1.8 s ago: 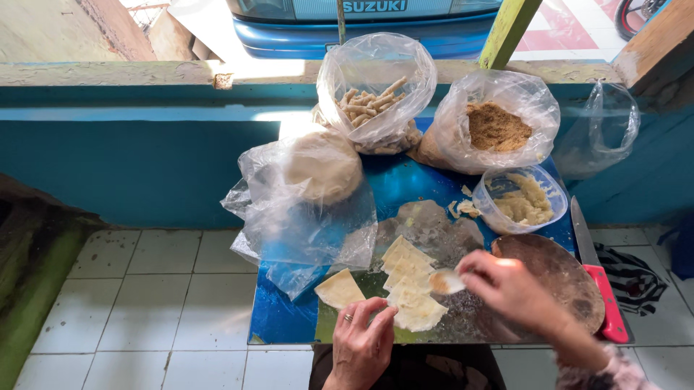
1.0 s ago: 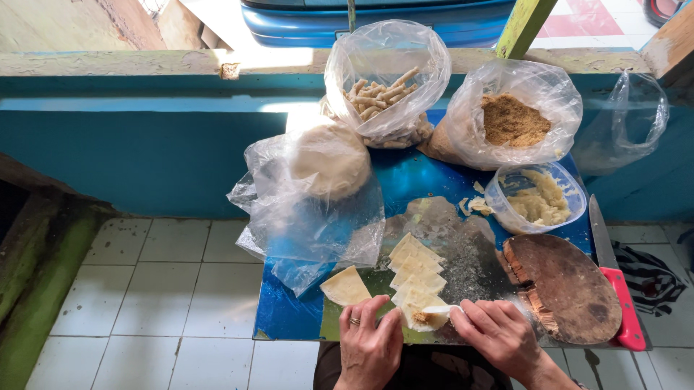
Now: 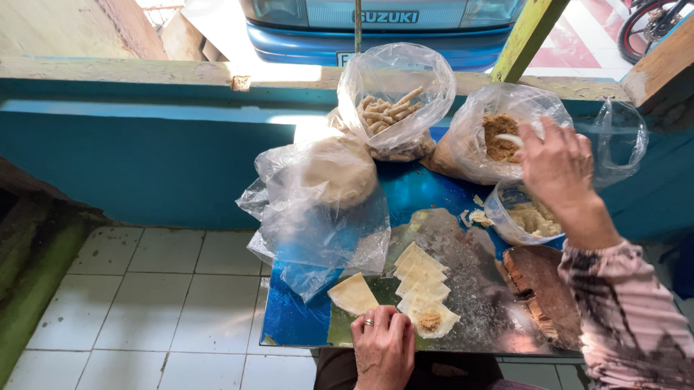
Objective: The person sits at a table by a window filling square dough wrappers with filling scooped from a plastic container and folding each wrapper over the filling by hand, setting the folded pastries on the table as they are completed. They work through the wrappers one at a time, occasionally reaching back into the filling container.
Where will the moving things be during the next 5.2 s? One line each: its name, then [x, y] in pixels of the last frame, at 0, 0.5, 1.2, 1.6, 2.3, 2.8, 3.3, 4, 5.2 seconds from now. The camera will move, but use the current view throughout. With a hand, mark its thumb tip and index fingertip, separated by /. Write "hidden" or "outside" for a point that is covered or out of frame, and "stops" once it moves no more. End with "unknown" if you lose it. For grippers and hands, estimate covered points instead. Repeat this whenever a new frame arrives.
pale dough wrapper: [433, 321] [433, 321] [429, 321] [425, 322] [420, 315] [423, 308] [423, 308] [419, 305] hidden
left hand: [412, 325]/[406, 324] [420, 331]/[414, 322] [416, 336]/[415, 330] [411, 331]/[413, 326] [412, 312]/[409, 310] [410, 310]/[410, 311] [411, 311]/[410, 310] [407, 305]/[409, 299] [420, 318]/[417, 313]
right hand: [521, 148]/[521, 123] [448, 326]/[453, 315] [439, 333]/[446, 320] [433, 341]/[434, 318] [435, 328]/[429, 313] [427, 306]/[428, 298] [421, 302]/[425, 296] [429, 304]/[428, 289] [486, 107]/[494, 105]

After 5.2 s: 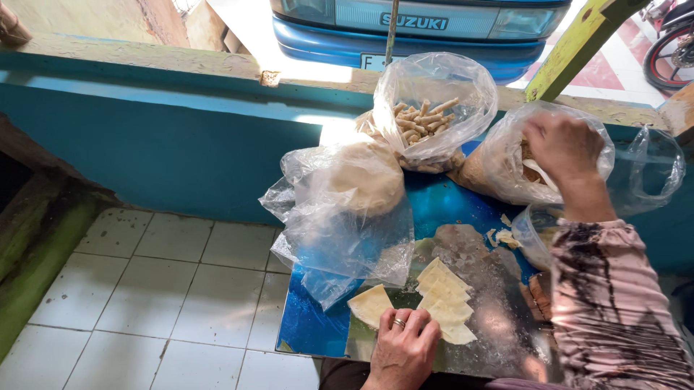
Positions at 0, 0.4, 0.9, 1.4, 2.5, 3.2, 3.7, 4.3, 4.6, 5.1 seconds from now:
white plastic spoon: [537, 170] [543, 173] [549, 176] [450, 312] [466, 306] [540, 177] stops
left hand: [434, 334]/[431, 329] [434, 332]/[430, 327] [431, 330]/[429, 326] [425, 326]/[429, 309] [412, 325]/[412, 313] [421, 324]/[414, 323] [427, 331]/[425, 324] [415, 335]/[424, 327] [417, 339]/[425, 331] [421, 348]/[424, 345]
right hand: [519, 124]/[526, 122] [529, 162]/[528, 166] [552, 174]/[551, 174] [464, 313]/[463, 308] [484, 308]/[477, 302] [518, 211]/[519, 211] [452, 337]/[458, 329] [440, 349]/[443, 326] [449, 351]/[440, 330] [437, 349]/[437, 338]

